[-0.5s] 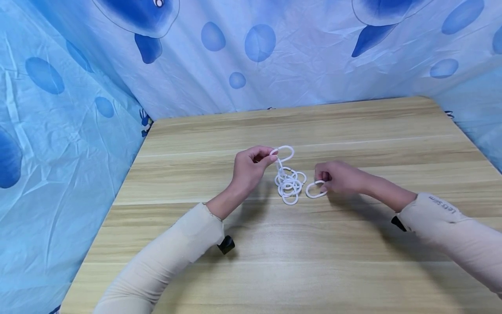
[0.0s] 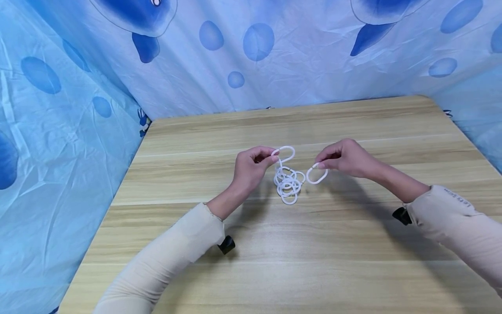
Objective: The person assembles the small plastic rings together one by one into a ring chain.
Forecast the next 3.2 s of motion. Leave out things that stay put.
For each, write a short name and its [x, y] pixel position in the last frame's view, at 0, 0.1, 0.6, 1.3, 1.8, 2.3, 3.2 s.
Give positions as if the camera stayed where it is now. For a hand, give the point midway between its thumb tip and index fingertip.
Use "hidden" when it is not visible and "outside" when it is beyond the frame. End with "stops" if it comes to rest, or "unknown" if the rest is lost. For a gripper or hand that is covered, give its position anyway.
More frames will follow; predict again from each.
white plastic ring chain: [289, 181] [289, 181] [289, 182] [288, 185] [289, 186] [289, 186] [279, 179]
white plastic ring: [317, 174] [316, 172] [306, 163] [299, 168] [300, 172] [298, 163] [244, 145]
left hand: [274, 156] [275, 156] [281, 162] [283, 168] [284, 171] [287, 168] [236, 150]
right hand: [315, 167] [313, 164] [301, 153] [290, 160] [291, 163] [293, 154] [312, 140]

